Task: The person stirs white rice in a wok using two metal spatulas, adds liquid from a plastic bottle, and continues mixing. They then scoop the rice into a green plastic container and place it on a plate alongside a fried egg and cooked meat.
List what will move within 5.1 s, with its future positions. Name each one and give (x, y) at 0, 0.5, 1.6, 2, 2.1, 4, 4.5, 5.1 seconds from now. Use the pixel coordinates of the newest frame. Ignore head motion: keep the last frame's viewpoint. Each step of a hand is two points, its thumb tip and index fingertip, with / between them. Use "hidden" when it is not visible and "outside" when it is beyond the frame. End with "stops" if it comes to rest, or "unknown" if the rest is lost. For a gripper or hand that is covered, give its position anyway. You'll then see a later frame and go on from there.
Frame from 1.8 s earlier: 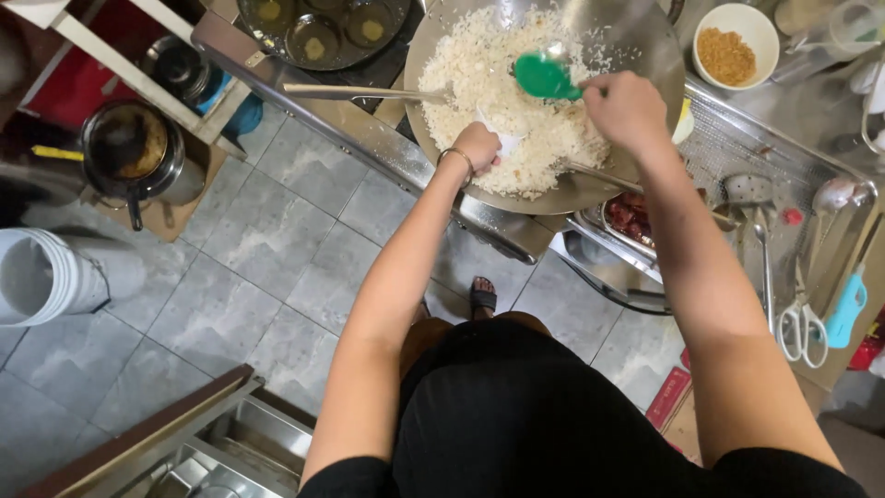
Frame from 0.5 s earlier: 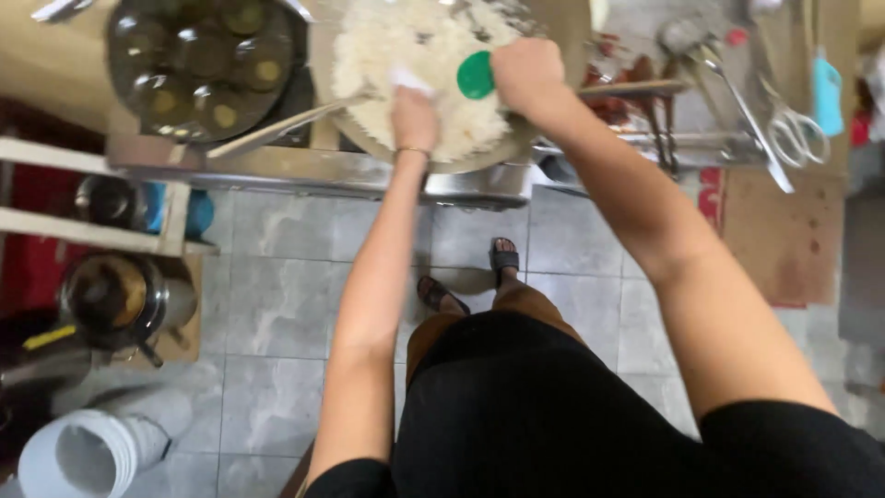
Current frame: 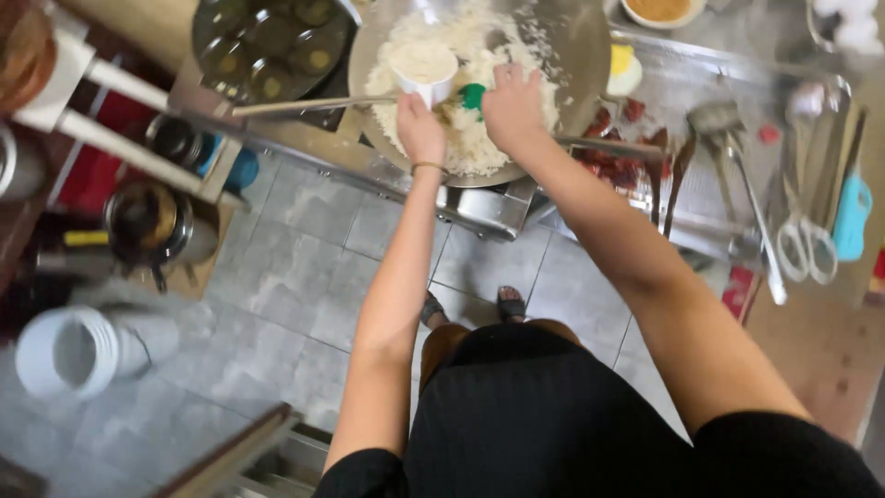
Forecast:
green plastic rice paddle: (473, 97) hidden (479, 300) hidden hidden hidden hidden hidden
white measuring cup: (423, 69) (475, 112) (345, 424) outside outside hidden hidden hidden
green plate with egg and rice: hidden outside outside outside outside outside (477, 379) (587, 236)
perforated metal tongs: (671, 177) (671, 177) hidden hidden hidden (690, 190) (664, 175) (750, 162)
left hand: (411, 96)/(424, 103) (413, 187)/(425, 170) (489, 377)/(470, 381) outside outside outside (550, 443)/(521, 435) (632, 310)/(603, 297)
right hand: (494, 109)/(493, 110) (479, 131)/(469, 138) (401, 421)/(386, 421) outside outside (701, 216)/(695, 195) (691, 193)/(684, 192) (798, 178)/(784, 164)

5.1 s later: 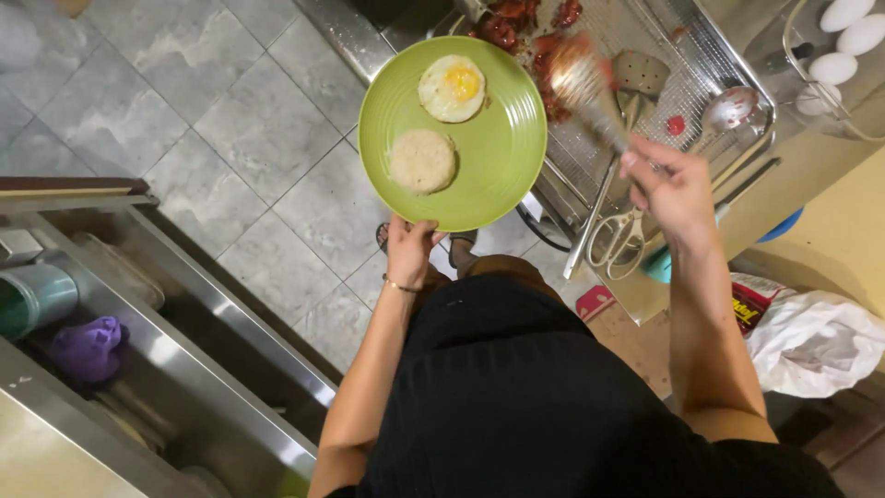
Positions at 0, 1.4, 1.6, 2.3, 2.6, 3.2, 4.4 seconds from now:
green plate with egg and rice: (452, 134) (422, 148) (430, 143) (415, 146) (411, 144) (413, 137) (235, 248)
perforated metal tongs: (599, 108) (572, 99) (525, 165) (523, 115) (537, 101) (493, 171) (391, 166)
left hand: (435, 220)/(419, 196) (415, 233)/(395, 209) (421, 227)/(401, 205) (410, 233)/(389, 213) (407, 230)/(386, 209) (408, 226)/(387, 203) (272, 331)/(252, 321)
right hand: (629, 152)/(630, 131) (599, 137)/(597, 114) (558, 198)/(556, 183) (541, 148)/(545, 140) (554, 136)/(559, 122) (531, 214)/(531, 188) (430, 195)/(431, 195)

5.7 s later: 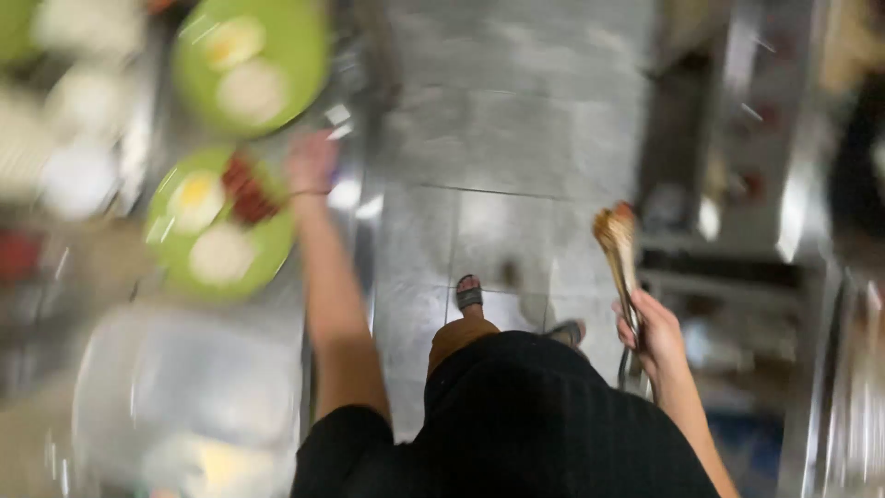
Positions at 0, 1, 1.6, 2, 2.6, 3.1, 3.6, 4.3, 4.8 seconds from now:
green plate with egg and rice: (252, 58) (595, 232) (794, 316) (804, 312) (835, 325) (835, 327) (837, 329) (830, 310) (772, 291)
perforated metal tongs: (624, 270) outside outside outside outside outside outside outside outside
left hand: (331, 129)/(336, 139) (563, 306)/(566, 294) (714, 346)/(712, 327) (720, 344)/(718, 329) (739, 353)/(741, 338) (741, 356)/(741, 339) (742, 356)/(742, 340) (734, 336)/(734, 319) (696, 327)/(695, 312)
right hand: (635, 293)/(624, 295) outside outside outside outside outside outside outside outside

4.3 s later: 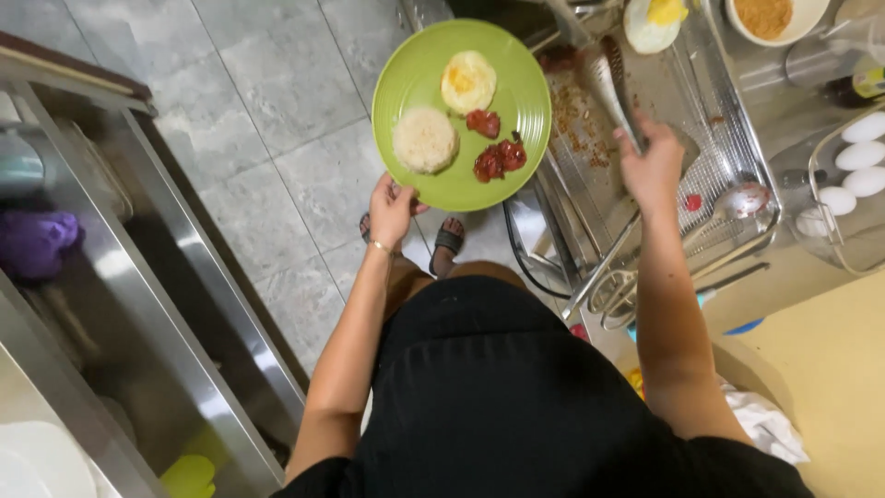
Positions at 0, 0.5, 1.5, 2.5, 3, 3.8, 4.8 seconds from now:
green plate with egg and rice: (462, 115) (423, 124) (438, 122) (438, 125) (438, 121) (442, 127) (439, 128)
perforated metal tongs: (613, 94) (600, 98) (575, 128) (541, 141) (550, 71) (543, 70) (538, 53)
left hand: (413, 189)/(409, 171) (388, 198)/(382, 183) (396, 195)/(392, 181) (397, 197)/(393, 181) (396, 189)/(392, 167) (397, 191)/(395, 171) (394, 193)/(394, 176)
right hand: (616, 130)/(631, 112) (607, 143)/(615, 123) (592, 165)/(596, 146) (565, 177)/(568, 156) (591, 90)/(580, 68) (596, 70)/(594, 96) (575, 34)/(586, 42)

